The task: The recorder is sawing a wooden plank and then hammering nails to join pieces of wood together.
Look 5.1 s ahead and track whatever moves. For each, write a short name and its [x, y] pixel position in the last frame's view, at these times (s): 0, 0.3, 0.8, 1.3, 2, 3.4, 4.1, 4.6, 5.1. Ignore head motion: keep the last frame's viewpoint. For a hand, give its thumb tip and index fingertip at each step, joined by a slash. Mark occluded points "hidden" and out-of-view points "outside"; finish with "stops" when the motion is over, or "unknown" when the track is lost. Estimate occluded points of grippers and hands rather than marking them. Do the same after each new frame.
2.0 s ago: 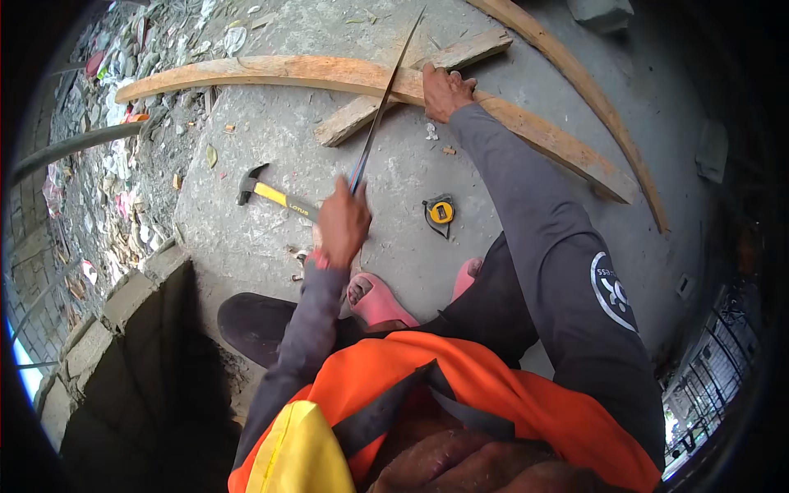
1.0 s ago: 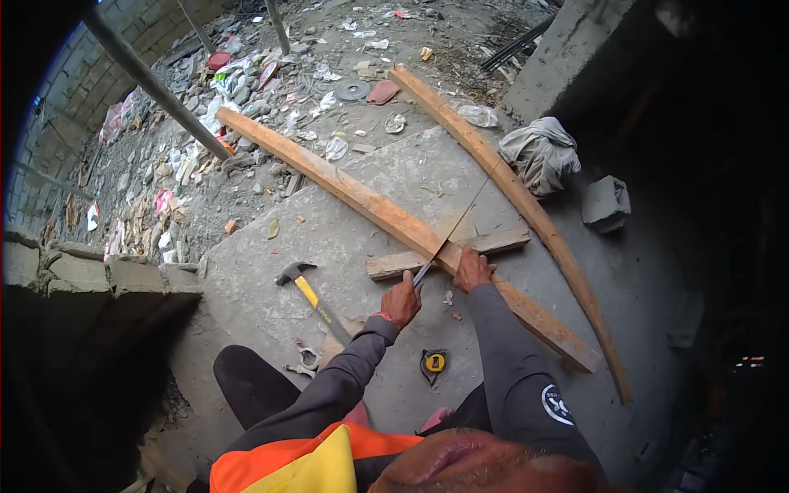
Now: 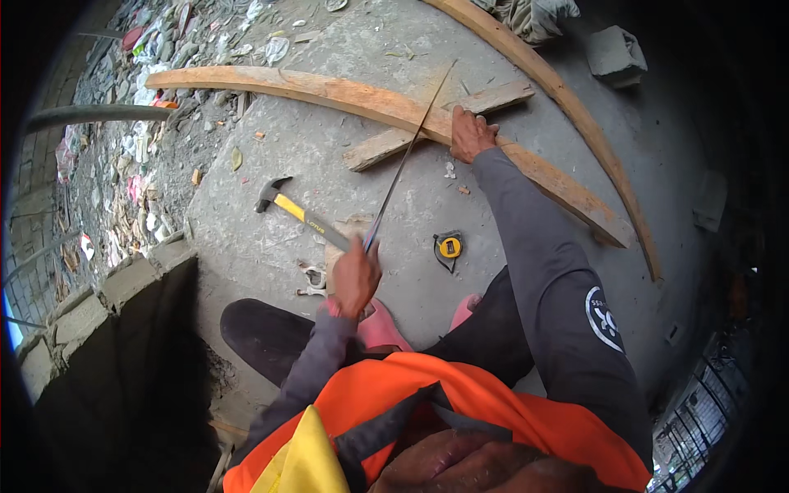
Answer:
hand saw with blue handle: [403, 166] [426, 101] [413, 76] [372, 87] [402, 165] [347, 117] [399, 79] [391, 69] [389, 69]
wooden plank: [432, 122] [433, 110] [420, 95] [387, 95] [435, 99] [380, 53] [409, 83] [403, 66] [401, 68]
left hand: [377, 244]/[362, 247] [408, 166]/[398, 165] [405, 132]/[391, 135] [362, 162]/[349, 160] [387, 242]/[374, 245] [343, 203]/[339, 218] [377, 142]/[370, 143] [381, 130]/[367, 137] [379, 125]/[365, 133]
right hand: [461, 138]/[462, 118] [459, 129]/[460, 108] [448, 111]/[447, 91] [415, 110]/[412, 88] [460, 115]/[463, 94] [375, 74]/[397, 39] [421, 90]/[435, 58] [414, 87]/[429, 55] [407, 88]/[423, 55]

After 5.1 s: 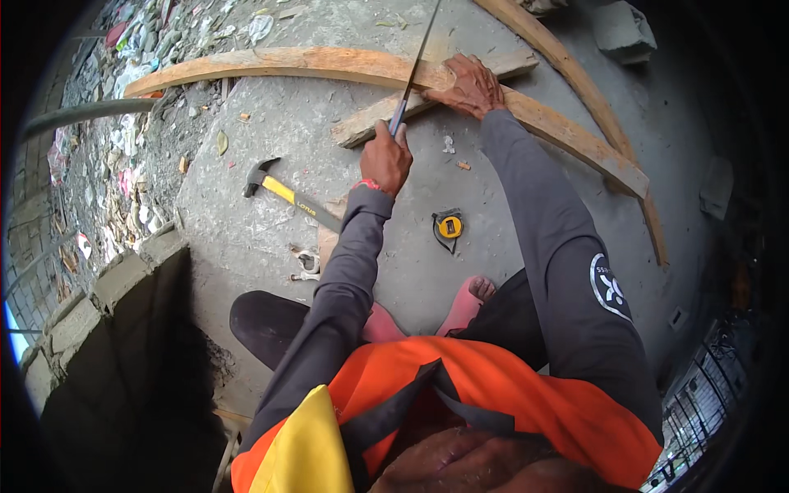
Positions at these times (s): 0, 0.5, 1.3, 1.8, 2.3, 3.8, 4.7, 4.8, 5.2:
hand saw with blue handle: [413, 74] [399, 88] [403, 174] [404, 170] [409, 158] [422, 112] [407, 106] [415, 89] [404, 136]
wooden plank: [424, 74] [415, 76] [449, 89] [451, 85] [451, 85] [444, 87] [430, 80] [430, 76] [441, 81]
left hand: [401, 127]/[387, 134] [386, 144]/[373, 148] [371, 261]/[359, 264] [374, 255]/[361, 254] [379, 238]/[369, 240] [402, 171]/[388, 175] [386, 170]/[374, 176] [400, 141]/[387, 147] [378, 203]/[366, 207]
right hand: [429, 94]/[445, 63] [423, 93]/[438, 63] [455, 102]/[472, 75] [454, 104]/[470, 77] [456, 103]/[471, 77] [447, 103]/[464, 76] [437, 94]/[454, 66] [435, 91]/[453, 62] [442, 101]/[459, 72]

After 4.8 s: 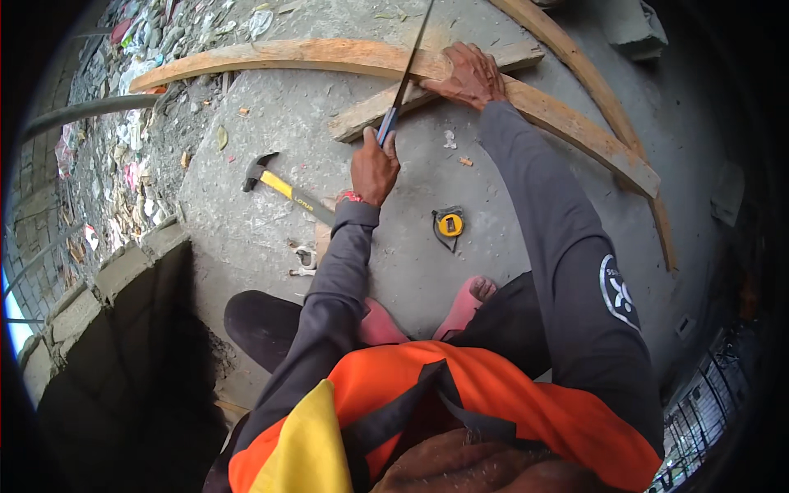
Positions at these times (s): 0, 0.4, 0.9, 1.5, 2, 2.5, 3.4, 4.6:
hand saw with blue handle: [406, 78] [395, 127] [394, 156] [393, 122] [416, 79] [384, 143] [398, 88] [407, 84]
wooden plank: [422, 64] [434, 69] [444, 73] [432, 70] [427, 82] [430, 91] [415, 86] [421, 89]
left hand: [391, 133]/[378, 139] [369, 199]/[356, 203] [362, 240]/[348, 240] [369, 191]/[358, 194] [394, 136]/[378, 141] [362, 221]/[349, 217] [386, 149]/[373, 151] [395, 136]/[378, 139]
right hand: [427, 80]/[445, 49] [435, 89]/[453, 59] [446, 90]/[464, 62] [435, 89]/[454, 59] [429, 102]/[450, 74] [429, 108]/[448, 83] [417, 104]/[436, 75] [422, 105]/[442, 74]

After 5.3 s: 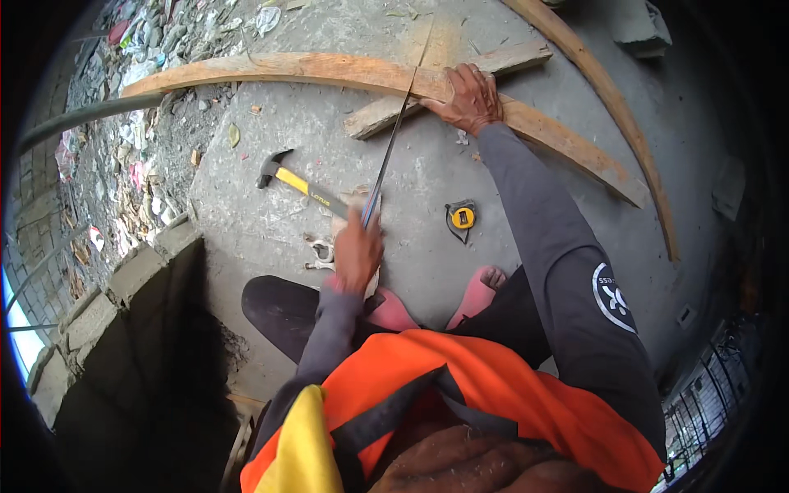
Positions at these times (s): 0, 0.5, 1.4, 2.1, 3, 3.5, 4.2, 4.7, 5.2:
hand saw with blue handle: [392, 139] [402, 86] [386, 97] [394, 76] [379, 154] [376, 172] [386, 114] [375, 154] [407, 65]
wooden plank: [429, 83] [419, 79] [411, 73] [410, 77] [425, 74] [423, 74] [417, 72] [420, 75] [423, 71]
left hand: [375, 216]/[362, 218] [397, 147]/[383, 147] [375, 162]/[361, 160] [385, 113]/[373, 121] [358, 237]/[342, 242] [356, 253]/[341, 257] [372, 177]/[358, 183] [353, 243]/[339, 247] [403, 111]/[384, 113]
right hand: [426, 99]/[446, 66] [421, 96]/[440, 65] [412, 91]/[430, 58] [410, 85]/[430, 53] [424, 93]/[445, 61] [424, 96]/[444, 65] [418, 88]/[438, 55] [421, 93]/[440, 62] [418, 87]/[438, 54]

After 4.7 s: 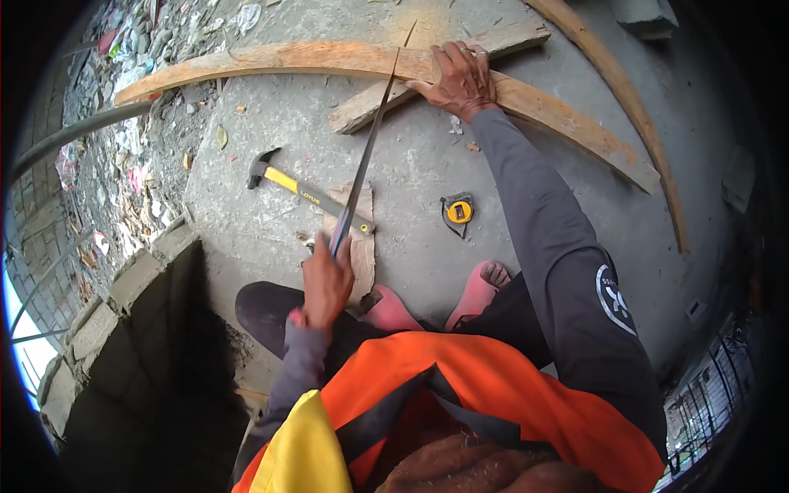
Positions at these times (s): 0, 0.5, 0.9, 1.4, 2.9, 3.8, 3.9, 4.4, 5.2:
hand saw with blue handle: [369, 148] [398, 54] [396, 73] [386, 104] [376, 77] [372, 139] [367, 146] [368, 143] [381, 86]
left hand: [348, 240]/[333, 245] [395, 102]/[376, 105] [383, 135]/[368, 141] [372, 176]/[362, 179] [366, 136]/[354, 138] [344, 230]/[335, 226] [336, 241]/[327, 238] [343, 228]/[330, 224] [355, 163]/[343, 162]

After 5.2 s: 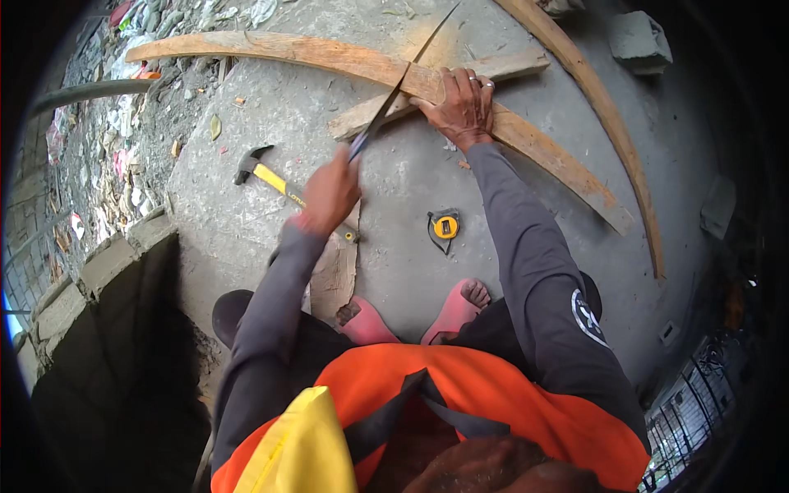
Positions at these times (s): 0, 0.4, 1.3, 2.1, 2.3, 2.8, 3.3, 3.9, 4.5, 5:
hand saw with blue handle: [392, 99] [372, 149] [403, 81] [394, 107] [382, 130] [323, 111] [221, 198] [236, 204] [221, 198] [246, 191]
wooden plank: [423, 81] [433, 84] [420, 84] [428, 81] [432, 79] [521, 128] [543, 133] [548, 250] [565, 265] [562, 273]
left hand: [355, 170]/[343, 168] [334, 228]/[321, 225] [379, 128]/[365, 129] [361, 164]/[347, 163] [353, 190]/[340, 187] [299, 179]/[291, 184] [224, 211]/[238, 216] [289, 213]/[268, 217] [263, 207]/[243, 211] [313, 210]/[288, 202]
right hand: [418, 101]/[444, 71] [427, 103]/[453, 72] [417, 97]/[443, 66] [427, 95]/[452, 66] [431, 97]/[457, 68] [434, 93]/[458, 64] [463, 103]/[460, 64] [548, 260]/[558, 229] [556, 266]/[579, 241] [519, 168]/[530, 140]

